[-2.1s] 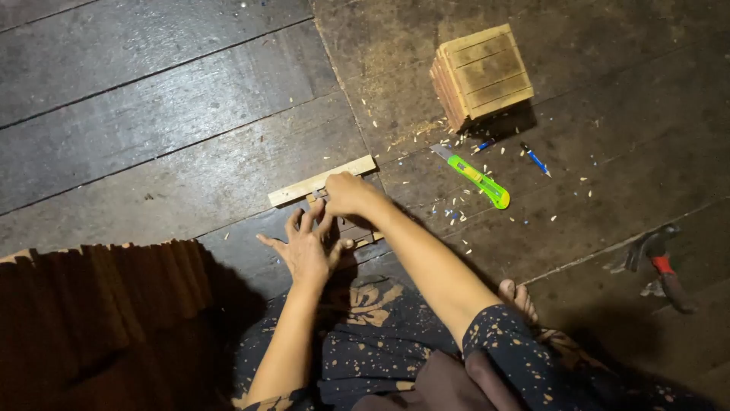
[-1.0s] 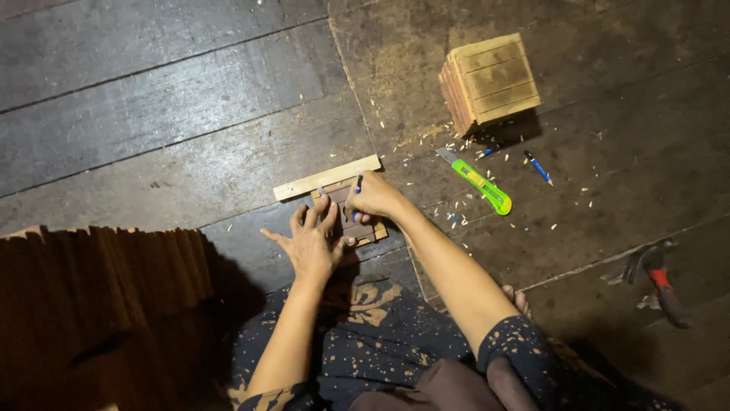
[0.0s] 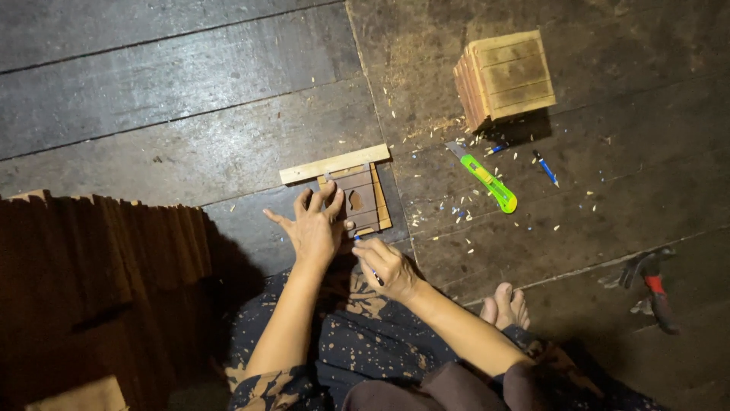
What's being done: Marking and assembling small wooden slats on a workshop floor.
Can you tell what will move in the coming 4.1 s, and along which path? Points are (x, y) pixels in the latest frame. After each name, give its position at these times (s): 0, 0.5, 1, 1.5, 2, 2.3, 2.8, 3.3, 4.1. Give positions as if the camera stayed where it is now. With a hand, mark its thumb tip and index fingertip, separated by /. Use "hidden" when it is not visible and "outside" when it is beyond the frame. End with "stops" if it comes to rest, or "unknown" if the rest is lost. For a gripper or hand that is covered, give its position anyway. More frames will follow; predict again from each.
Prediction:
blue marking pen: (370, 263) (370, 260) (389, 263) (396, 243) (402, 223) (431, 216) stops
dark brown template with cutout: (355, 203) (354, 202) (356, 202) (365, 203) (395, 197) (441, 196) stops
grooved square wooden tile: (358, 204) (358, 202) (359, 203) (351, 202) (358, 204) (359, 201) (285, 288) outside outside
left hand: (341, 226)/(343, 195) (342, 226)/(342, 196) (345, 227)/(344, 196) (333, 213)/(331, 188) (344, 215)/(332, 184) (405, 223)/(346, 181) (329, 331)/(290, 269) outside (168, 397)/(78, 401)
right hand: (361, 255)/(352, 251) (365, 254)/(357, 251) (393, 243)/(392, 242) (392, 229)/(392, 207) (392, 224)/(404, 206) (424, 213)/(442, 200) stops

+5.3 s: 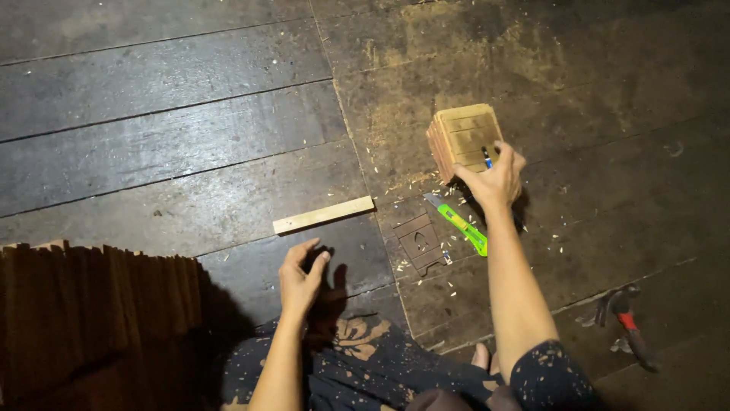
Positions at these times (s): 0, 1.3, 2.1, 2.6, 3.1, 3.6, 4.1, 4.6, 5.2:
blue marking pen: (487, 159) (428, 249) (373, 277) (371, 275) (397, 265) (387, 242) (381, 235) (395, 248) (392, 276)
dark brown template with cutout: (420, 243) (421, 236) (349, 251) (348, 249) stops
grooved square wooden tile with dark stain: (472, 138) (346, 244) stops
left hand: (326, 255)/(317, 240) (350, 280)/(331, 232) (327, 253)/(319, 240) (327, 252)/(320, 236) (349, 264)/(332, 230) (351, 272)/(336, 234) stops
right hand: (452, 168)/(496, 144) (412, 259)/(432, 233) (363, 283)/(374, 254) (363, 278)/(371, 253) (386, 248)/(380, 244) (371, 233)/(373, 229) (363, 231)/(362, 227) (381, 244)/(379, 240) (375, 271)/(375, 271)

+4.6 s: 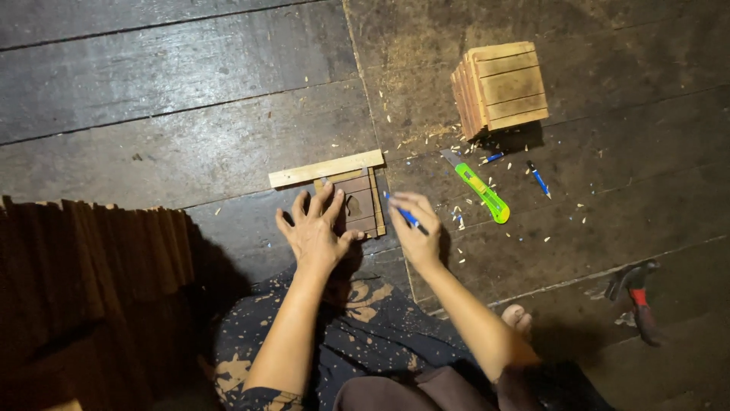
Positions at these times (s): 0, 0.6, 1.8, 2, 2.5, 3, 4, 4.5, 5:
blue marking pen: (406, 215) (400, 243) hidden hidden hidden (406, 229) (348, 182) (350, 161) (350, 159)
left hand: (355, 236)/(341, 194) (354, 236)/(342, 194) (333, 176)/(324, 125) (328, 164)/(326, 123) (336, 187)/(331, 120) (304, 199)/(298, 187) (343, 240)/(336, 207) (342, 244)/(335, 206) (345, 249)/(336, 206)
right hand: (391, 209)/(389, 204) (381, 236)/(381, 237) (340, 212)/(333, 204) (326, 219)/(323, 198) (350, 278)/(346, 280) (391, 226)/(389, 222) (338, 184)/(335, 177) (344, 174)/(339, 171) (357, 166)/(352, 165)

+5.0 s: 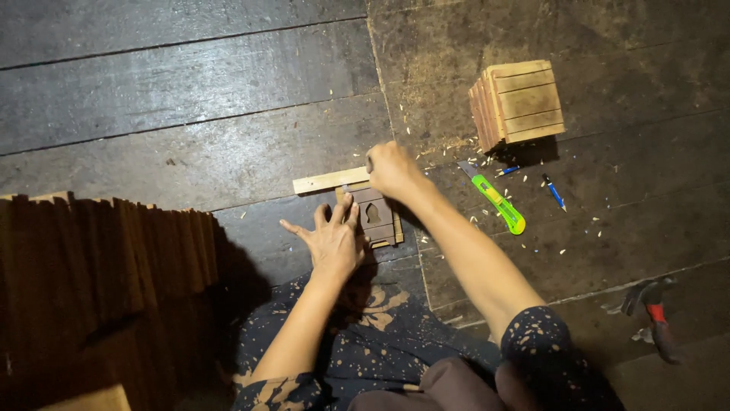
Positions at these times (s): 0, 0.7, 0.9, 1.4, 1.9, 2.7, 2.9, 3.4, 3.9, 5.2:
blue marking pen: (370, 166) (392, 225) (385, 229) (383, 232) (386, 224) (387, 212) (390, 214) (375, 212) (378, 216) (378, 221)
left hand: (363, 251)/(356, 210) (361, 243)/(356, 201) (360, 245)/(355, 201) (361, 246)/(356, 201) (359, 244)/(357, 202) (360, 244)/(357, 201) (359, 245)/(357, 201) (357, 244)/(357, 200) (350, 231)/(358, 200) (349, 223)/(358, 202)
right hand: (376, 172)/(371, 171) (383, 222)/(381, 220) (378, 225)/(373, 221) (376, 230)/(369, 228) (377, 224)/(373, 222) (379, 217)/(375, 218) (384, 229)/(379, 225) (368, 229)/(368, 225) (367, 228)/(367, 226) (363, 237)/(362, 240)

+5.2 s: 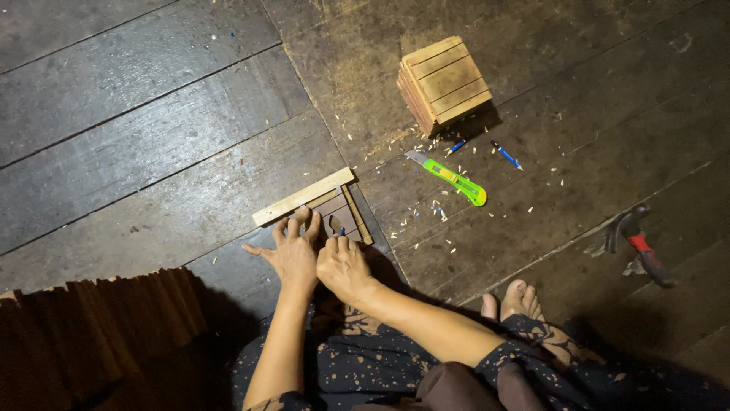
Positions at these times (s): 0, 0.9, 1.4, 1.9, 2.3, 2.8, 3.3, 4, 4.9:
blue marking pen: (341, 233) (320, 202) (337, 200) (344, 209) (343, 209) (348, 221) (361, 284) (357, 281) (359, 258)
grooved square wooden tile with dark stain: (334, 224) (335, 232) (331, 231) (330, 231) (325, 233) (325, 236) (331, 230) stops
left hand: (316, 242)/(320, 219) (325, 259)/(318, 220) stops
right hand: (330, 252)/(331, 255) (327, 218)/(328, 212) (333, 223)/(333, 223) (335, 220)/(335, 216) (332, 219)/(331, 216) (335, 227)/(330, 224) (352, 279)/(345, 276) (349, 277)/(340, 276) (359, 268)/(354, 266)

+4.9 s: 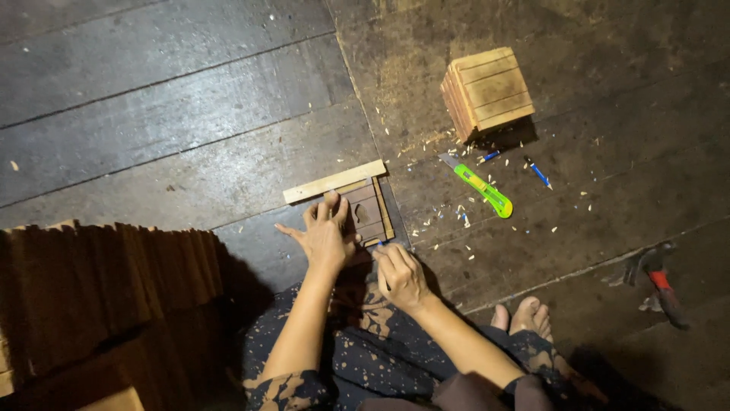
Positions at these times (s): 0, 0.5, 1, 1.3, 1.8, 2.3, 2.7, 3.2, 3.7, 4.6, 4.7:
blue marking pen: (381, 248) (403, 244) (423, 241) (436, 238) (436, 236) (430, 233) (433, 232) hidden hidden hidden (490, 154)
dark brown template with cutout: (359, 215) (374, 211) (446, 212) (444, 217) (446, 213) (445, 212) (445, 210) (442, 204) stops
grooved square wooden tile with dark stain: (359, 213) (350, 211) (360, 214) (352, 262) outside outside hidden hidden hidden hidden hidden
left hand: (350, 245)/(344, 204) (347, 227)/(339, 202) (395, 232)/(352, 197) (378, 292)/(352, 229) outside/(116, 399) unknown
right hand: (379, 258)/(374, 255) (388, 247)/(380, 223) (426, 229)/(441, 214) (427, 228)/(441, 214) (428, 227)/(442, 214) (422, 228)/(444, 209) (426, 225)/(447, 207) (568, 226)/(587, 238) (568, 214)/(590, 202) (478, 123)/(522, 95) (482, 126)/(522, 103)

